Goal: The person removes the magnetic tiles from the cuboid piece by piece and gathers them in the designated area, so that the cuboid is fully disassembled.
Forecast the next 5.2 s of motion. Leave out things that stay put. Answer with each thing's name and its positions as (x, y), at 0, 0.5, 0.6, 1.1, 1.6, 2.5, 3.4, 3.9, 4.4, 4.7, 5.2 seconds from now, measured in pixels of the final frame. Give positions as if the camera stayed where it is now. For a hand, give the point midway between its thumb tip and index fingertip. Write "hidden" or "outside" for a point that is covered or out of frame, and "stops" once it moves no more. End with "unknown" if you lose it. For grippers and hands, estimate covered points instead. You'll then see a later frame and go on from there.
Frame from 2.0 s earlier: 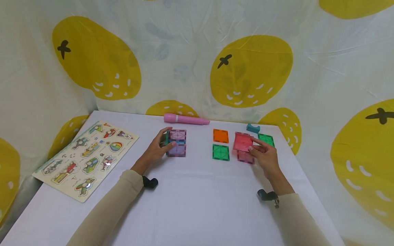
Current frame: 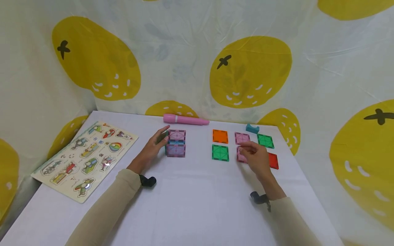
pink square magnetic tile: (175, 150) (175, 150) (175, 150) (175, 151) (176, 152) (179, 155) (190, 159) (215, 170) (225, 174) (224, 176) (220, 178)
right hand: (244, 147) (204, 147) (198, 147) (184, 149) (185, 151) (187, 154) (200, 157) (226, 164) (234, 168) (234, 169) (226, 163)

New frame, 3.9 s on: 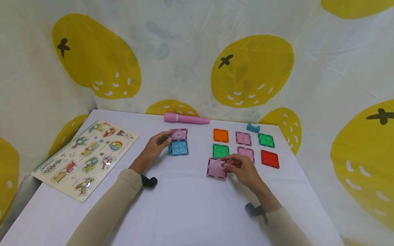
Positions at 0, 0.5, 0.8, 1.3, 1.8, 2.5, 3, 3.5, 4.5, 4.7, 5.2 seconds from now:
pink square magnetic tile: (217, 169) (227, 174) (226, 175) stops
pink square magnetic tile: (179, 135) (179, 135) (179, 135) (179, 135) (179, 135) (180, 137) (183, 135) (191, 131) (239, 159) (245, 168) (250, 175)
right hand: (227, 163) (235, 167) (235, 168) (227, 162) (204, 150) (187, 132) (193, 130) (203, 128) (252, 152) (257, 158) (261, 168)

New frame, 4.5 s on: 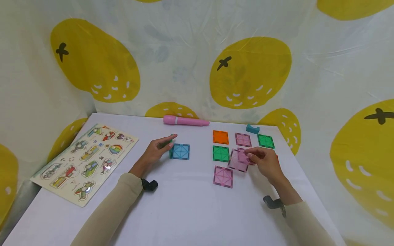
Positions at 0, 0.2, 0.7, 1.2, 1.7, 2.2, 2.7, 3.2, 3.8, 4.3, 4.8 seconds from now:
pink square magnetic tile: (239, 161) (245, 169) (251, 176) (250, 179) stops
green square magnetic tile: (171, 149) (171, 149) (171, 149) (172, 149) (171, 147) (165, 149) (164, 150) (164, 151) (168, 154) (186, 168) (212, 188)
blue square magnetic tile: (181, 152) (181, 152) (181, 152) (181, 152) (181, 152) (181, 152) (181, 152) (180, 152) (192, 151) (224, 156) (257, 169)
left hand: (178, 140) (178, 140) (178, 140) (178, 141) (175, 139) (168, 140) (170, 148) (170, 152) (173, 154) (192, 169) (219, 190)
right hand: (252, 153) (257, 159) (261, 169) (255, 165) (223, 156) (197, 153) (185, 151) (183, 153) (194, 152) (228, 159) (261, 170)

